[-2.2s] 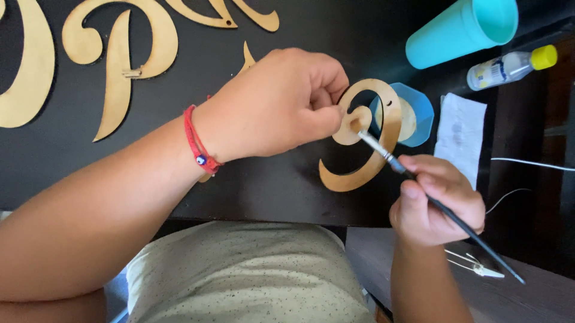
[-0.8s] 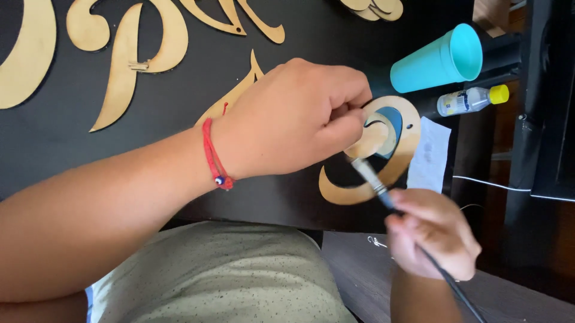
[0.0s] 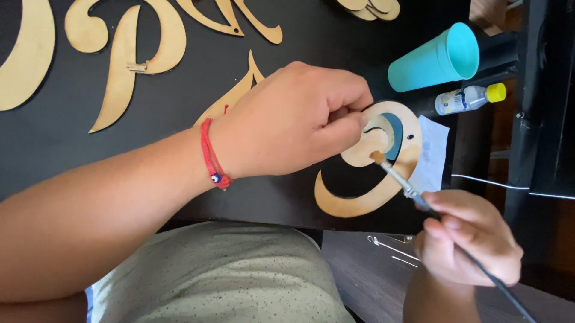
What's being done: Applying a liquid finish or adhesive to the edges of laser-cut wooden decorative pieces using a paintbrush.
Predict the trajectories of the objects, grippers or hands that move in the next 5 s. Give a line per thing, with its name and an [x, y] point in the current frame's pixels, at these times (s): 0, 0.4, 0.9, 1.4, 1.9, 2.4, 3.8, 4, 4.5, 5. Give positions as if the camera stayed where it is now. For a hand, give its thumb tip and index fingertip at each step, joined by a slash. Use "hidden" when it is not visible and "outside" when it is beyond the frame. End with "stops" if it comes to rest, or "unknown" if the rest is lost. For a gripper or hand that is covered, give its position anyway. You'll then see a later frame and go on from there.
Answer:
curled wooden letter C: [395, 178] [393, 181] [367, 150] [366, 143] [379, 168] [366, 164] [369, 178] [371, 178] [376, 184] [374, 188]
black-handled paintbrush: [454, 240] [465, 242] [498, 165] [493, 157] [497, 191] [456, 160] [448, 214] [443, 228] [461, 224] [463, 231]
left hand: [350, 116]/[345, 130] [353, 123]/[338, 137] [328, 57]/[314, 92] [326, 56]/[314, 92] [347, 95]/[331, 122] [338, 95]/[323, 117] [348, 101]/[333, 124] [357, 102]/[338, 127] [358, 111]/[337, 134] [359, 115]/[332, 133]
right hand: [421, 225]/[443, 219] [430, 216]/[444, 215] [450, 146]/[454, 147] [466, 145]/[469, 150] [513, 199]/[511, 192] [424, 144]/[429, 145] [419, 199]/[434, 196] [409, 206]/[426, 202] [430, 208]/[445, 202] [431, 219]/[446, 216]

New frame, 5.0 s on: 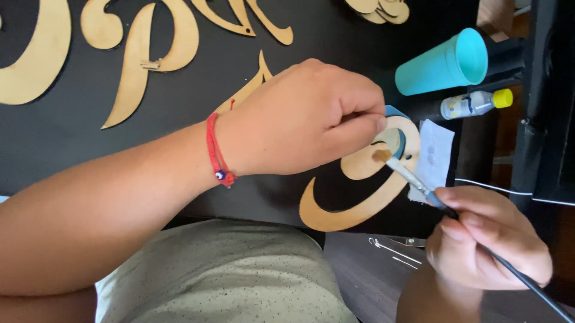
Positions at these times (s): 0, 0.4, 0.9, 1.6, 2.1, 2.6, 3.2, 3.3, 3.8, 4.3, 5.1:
curled wooden letter C: [388, 190] [387, 199] [387, 203] [346, 203] [331, 202] [327, 200] [329, 201] [330, 200] [326, 207] [326, 208] [309, 243]
black-handled paintbrush: [474, 236] [468, 247] [493, 233] [451, 230] [417, 215] [409, 215] [401, 214] [397, 219] [394, 255] [401, 237] [430, 237]
left hand: [376, 118]/[348, 135] [379, 125]/[343, 140] [376, 131]/[338, 142] [347, 134]/[329, 146] [330, 135]/[307, 139] [337, 133]/[310, 138] [307, 223]/[300, 215] [304, 220]/[296, 218] [295, 217]/[289, 226] [290, 217]/[287, 225] [272, 231]/[276, 235]
right hand: [441, 223]/[457, 221] [441, 231]/[464, 229] [466, 230]/[491, 226] [452, 237]/[463, 229] [438, 227]/[432, 214] [422, 223]/[415, 209] [398, 212]/[398, 205] [388, 214]/[389, 208] [361, 229]/[367, 224] [373, 217]/[376, 215] [430, 232]/[401, 233]

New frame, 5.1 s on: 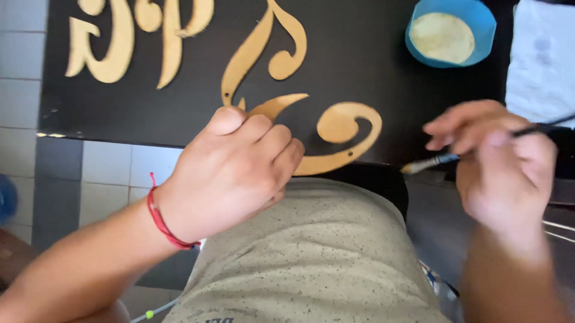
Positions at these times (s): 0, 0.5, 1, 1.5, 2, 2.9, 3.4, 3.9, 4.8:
curled wooden letter C: [316, 163] [212, 198] [64, 296] outside outside outside outside outside outside
black-handled paintbrush: [494, 144] [411, 151] [331, 260] outside outside outside outside outside outside
left hand: [275, 152]/[277, 154] [98, 208]/[148, 184] outside/[46, 298] outside unknown
right hand: [486, 133]/[452, 150] [361, 175]/[336, 183] [268, 269]/[243, 247] outside/[325, 298] outside outside outside outside outside

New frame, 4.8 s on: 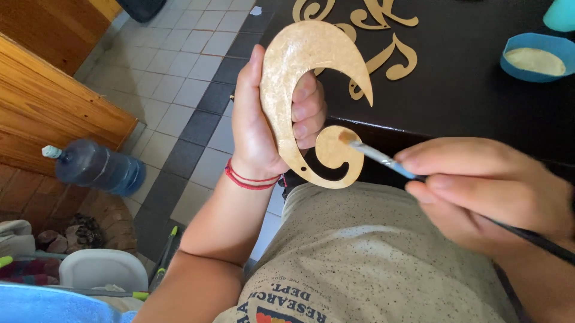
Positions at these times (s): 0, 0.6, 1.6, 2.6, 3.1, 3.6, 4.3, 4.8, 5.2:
curled wooden letter C: [279, 108] [287, 110] [296, 114] [305, 113] [315, 118] [321, 120] [317, 123] [315, 121] [311, 115]
black-handled paintbrush: [458, 197] [443, 227] [440, 247] [426, 238] [429, 235] [433, 234] [448, 258] [439, 244] [455, 233]
left hand: [257, 54]/[296, 104] [264, 54]/[304, 107] [278, 54]/[312, 106] [293, 56]/[325, 108] [304, 64]/[334, 115] [309, 67]/[341, 118] [307, 63]/[338, 112] [306, 63]/[333, 113] [300, 57]/[326, 106]
right hand: [403, 188]/[427, 186] [380, 209]/[392, 203] [381, 225]/[388, 217] [372, 238]/[381, 219] [374, 230]/[376, 212] [373, 228]/[380, 213] [398, 233]/[399, 223] [419, 236]/[410, 228] [432, 229]/[416, 222]

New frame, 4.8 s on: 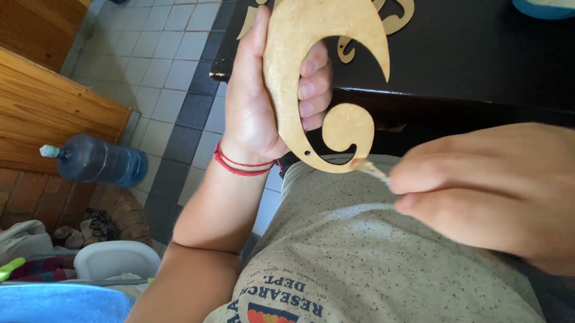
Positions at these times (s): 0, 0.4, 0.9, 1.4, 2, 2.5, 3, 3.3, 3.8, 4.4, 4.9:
curled wooden letter C: hidden hidden [292, 55] [301, 61] [303, 56] [295, 64] [300, 73] [295, 77] hidden hidden [281, 76]
black-handled paintbrush: [440, 220] [458, 207] [469, 148] [516, 176] [513, 130] [509, 163] [499, 196] [483, 187] [488, 198] [472, 166] [486, 173]
left hand: [262, 12]/[306, 76] [253, 5]/[298, 68] [252, 8]/[293, 73] [256, 14]/[298, 80] [254, 17]/[301, 89] [256, 16]/[295, 86] [266, 24]/[308, 92] [268, 26]/[312, 93] [280, 24]/[316, 98] [277, 23]/[316, 95] [271, 23]/[314, 94]
right hand: [416, 212]/[407, 203] [431, 204]/[413, 197] [450, 193]/[458, 184] [459, 179]/[457, 179] [418, 133]/[441, 132] [448, 157]/[475, 161] [411, 191]/[425, 176] [433, 187]/[438, 180] [407, 190]/[423, 175] [418, 175]/[422, 154] [452, 176]/[466, 151]

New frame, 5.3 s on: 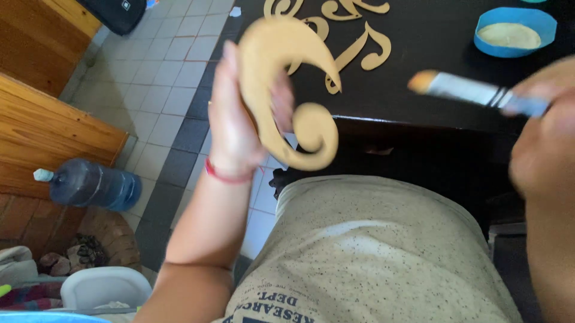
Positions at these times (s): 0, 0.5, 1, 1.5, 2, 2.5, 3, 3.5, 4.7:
curled wooden letter C: [261, 97] [244, 27] outside outside outside stops
black-handled paintbrush: [521, 104] [509, 64] [522, 80] [534, 70] [538, 63] [547, 68] [557, 63] [550, 72] [534, 77]
left hand: [223, 51]/[280, 92] [214, 7]/[247, 23] outside outside outside outside outside outside outside
right hand: [542, 111]/[526, 101] [510, 49]/[520, 59] [494, 70]/[508, 80] [493, 69]/[497, 77] [495, 64]/[495, 72] [518, 55]/[507, 75] [530, 56]/[522, 72] [526, 63]/[518, 77] [525, 66]/[514, 80]

